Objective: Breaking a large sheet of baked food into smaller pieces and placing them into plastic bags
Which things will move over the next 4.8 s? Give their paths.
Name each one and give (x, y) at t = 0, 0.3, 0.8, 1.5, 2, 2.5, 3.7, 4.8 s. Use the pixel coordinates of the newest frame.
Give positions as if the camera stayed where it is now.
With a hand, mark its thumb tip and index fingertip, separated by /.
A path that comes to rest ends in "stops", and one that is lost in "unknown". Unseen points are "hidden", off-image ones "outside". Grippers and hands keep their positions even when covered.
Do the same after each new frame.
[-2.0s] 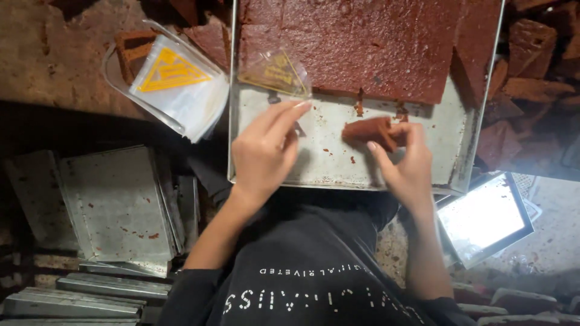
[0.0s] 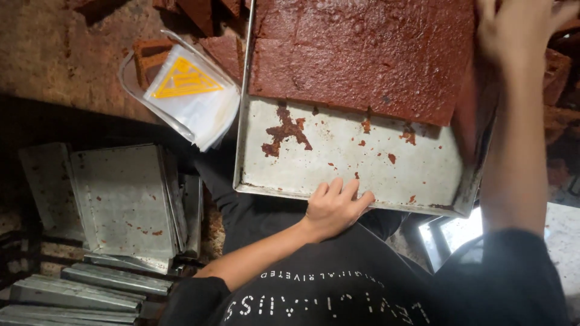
triangular cake piece: hidden (482, 92) (473, 95) (330, 128) (253, 159) (253, 152) (302, 183) (302, 183)
triangular cake piece: hidden hidden hidden (365, 157) (351, 168) stops
triangular cake piece: hidden hidden hidden hidden hidden (394, 151) (322, 160) (322, 160)
triangular cake piece: (465, 122) (465, 122) (465, 122) (442, 147) (435, 155) (419, 184) (360, 140) (315, 197)
triangular cake piece: hidden hidden hidden hidden hidden (441, 124) (377, 95) hidden
clear bag with yellow label: (190, 91) (190, 91) (190, 91) (190, 91) (190, 91) (190, 91) (186, 83) (295, 85)
left hand: (363, 186)/(358, 202) (376, 203)/(355, 197) (378, 206)/(355, 196) (373, 206)/(357, 195) (307, 189)/(299, 185) (260, 158)/(249, 147) (203, 96)/(201, 102) (296, 136)/(313, 91)

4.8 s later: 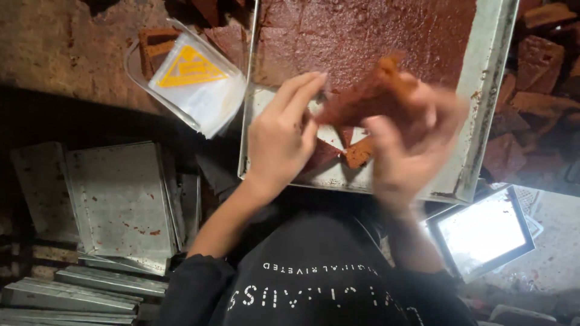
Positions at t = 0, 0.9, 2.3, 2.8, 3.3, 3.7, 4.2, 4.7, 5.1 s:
triangular cake piece: (322, 158) (322, 158) (322, 158) (312, 160) (305, 160) (300, 161) (318, 127) (341, 107) (361, 132)
triangular cake piece: (360, 152) (360, 152) (360, 152) (360, 152) (360, 152) (360, 152) (360, 152) (360, 152) (331, 146)
triangular cake piece: (344, 132) (344, 132) (238, 92) (249, 88) (316, 129) hidden hidden hidden hidden
triangular cake piece: (367, 98) (455, 92) hidden hidden hidden hidden hidden hidden hidden
clear bag with yellow label: (304, 68) (408, 66) hidden hidden hidden hidden hidden hidden hidden
clear bag with yellow label: (195, 80) (195, 80) (178, 68) (236, 62) (319, 135) hidden hidden hidden hidden
left hand: (304, 120)/(321, 74) (292, 146)/(307, 132) (201, 97)/(214, 85) (286, 134)/(299, 107) (296, 175)/(312, 156) (233, 98)/(223, 91) (217, 82)/(207, 91) (228, 87)/(217, 89) (211, 87)/(207, 88)
right hand: (371, 119)/(407, 97) (423, 105)/(426, 63) (275, 120)/(282, 108) (305, 108)/(312, 86) (347, 125)/(329, 106) (309, 162)/(304, 126) (315, 133)/(335, 109) (365, 108)/(362, 94) (382, 135)/(386, 123)

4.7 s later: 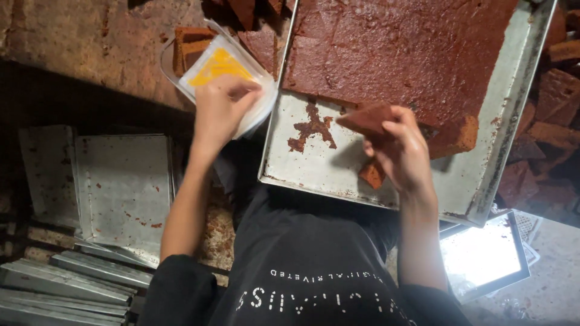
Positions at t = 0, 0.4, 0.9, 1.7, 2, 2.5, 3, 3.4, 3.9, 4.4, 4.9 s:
triangular cake piece: (370, 122) (385, 149) (339, 132) (361, 122) hidden hidden hidden hidden hidden hidden hidden
triangular cake piece: (372, 173) (356, 160) hidden hidden (348, 140) (340, 143) (353, 119) (346, 127) (349, 125) (349, 125) (312, 110)
clear bag with yellow label: (222, 74) (221, 74) (223, 76) (364, 130) hidden hidden hidden hidden hidden hidden hidden
clear bag with yellow label: hidden hidden hidden (225, 83) (225, 83) (221, 72) (221, 73) (222, 73) (218, 74) (224, 74) (219, 71)
left hand: (256, 92)/(246, 92) (240, 90)/(236, 91) (225, 103)/(249, 88) (353, 183)/(379, 164) (285, 122)/(284, 106) (240, 80)/(232, 103) (262, 91)/(235, 108) (241, 106)/(234, 91) (229, 114)/(238, 94) (243, 85)/(214, 103) (239, 102)/(258, 91)
right hand: (390, 126)/(388, 111) (404, 153)/(408, 142) (366, 147)/(387, 117) (367, 134)/(373, 123) (470, 99)/(533, 72) (343, 163)/(342, 133) (355, 122)/(366, 101) (348, 130)/(357, 114) (354, 133)/(364, 116) (354, 135)/(364, 117) (325, 130)/(342, 112)

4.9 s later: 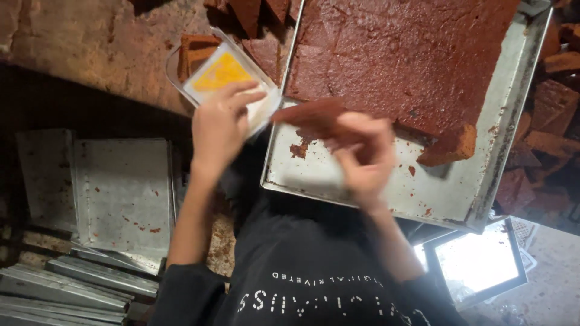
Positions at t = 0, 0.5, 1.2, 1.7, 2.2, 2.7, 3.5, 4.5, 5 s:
triangular cake piece: (317, 118) (310, 103) hidden hidden hidden hidden hidden hidden hidden
triangular cake piece: (449, 146) (449, 146) (455, 144) (386, 145) (383, 140) (358, 137) (311, 115) (356, 146) hidden
clear bag with yellow label: (227, 79) (302, 102) hidden hidden hidden hidden hidden hidden hidden
clear bag with yellow label: hidden (231, 91) (228, 80) (231, 80) (223, 78) (225, 77) (255, 58) (368, 158) hidden
left hand: (244, 109)/(263, 98) (324, 139)/(340, 122) (266, 96)/(240, 113) (251, 89)/(237, 106) (262, 87)/(252, 76) (249, 84)/(242, 94) (275, 120)/(288, 82) (368, 201)/(401, 185) (302, 147)/(308, 134)
right hand: (330, 137)/(347, 120) (330, 130)/(337, 118) (438, 147)/(482, 139) (379, 153)/(408, 138) (385, 134)/(401, 119) (367, 137)/(378, 123) (306, 136)/(324, 118) (376, 154)/(372, 135) (414, 120)/(416, 104)

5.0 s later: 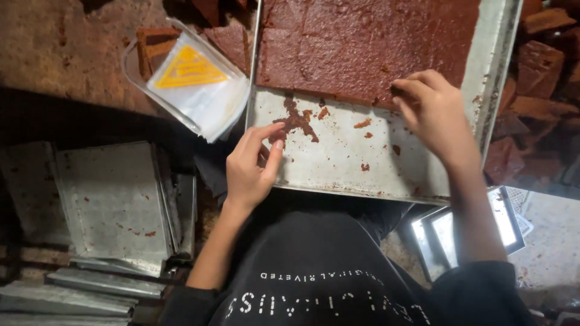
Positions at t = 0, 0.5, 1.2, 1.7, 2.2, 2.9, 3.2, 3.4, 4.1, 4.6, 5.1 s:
small triangular cake piece: hidden hidden hidden hidden hidden hidden (376, 104) (322, 166) stops
diamond-shaped cake piece: hidden hidden hidden hidden hidden (448, 87) (402, 120) (370, 139) stops
angular cake piece: hidden hidden hidden hidden hidden (432, 30) (398, 28) stops
left hand: (279, 141)/(283, 127) (280, 143)/(284, 129) (211, 103)/(210, 90) (326, 172)/(326, 159) (330, 172)/(324, 168) (323, 167)/(319, 171) (325, 167)/(320, 170) (320, 171)/(318, 167) (239, 97)/(219, 109) (207, 106)/(205, 95) (218, 118)/(214, 111)
right hand: (394, 101)/(395, 84) (398, 101)/(396, 93) (437, 293)/(439, 292) (495, 30)/(501, 25) unknown

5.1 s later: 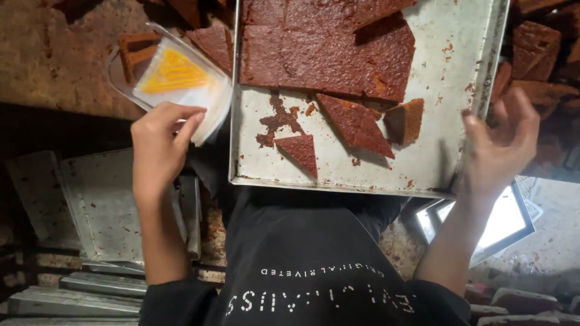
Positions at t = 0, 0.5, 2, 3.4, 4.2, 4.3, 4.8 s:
thick cake wedge: (404, 121) (404, 119) (336, 123) (277, 123) hidden hidden hidden
clear bag with yellow label: (181, 80) (180, 80) (176, 83) (213, 78) (430, 13) hidden hidden
left hand: (203, 115)/(199, 108) (216, 95)/(187, 117) (200, 120)/(212, 100) (247, 127)/(254, 85) (254, 124)/(241, 103) (222, 97)/(208, 83) (193, 103)/(184, 99)
right hand: (479, 114)/(500, 102) (389, 131)/(414, 107) (342, 145)/(369, 110) (280, 152)/(295, 129) (442, 78)/(490, 84) (475, 58)/(494, 44) (347, 155)/(378, 123)

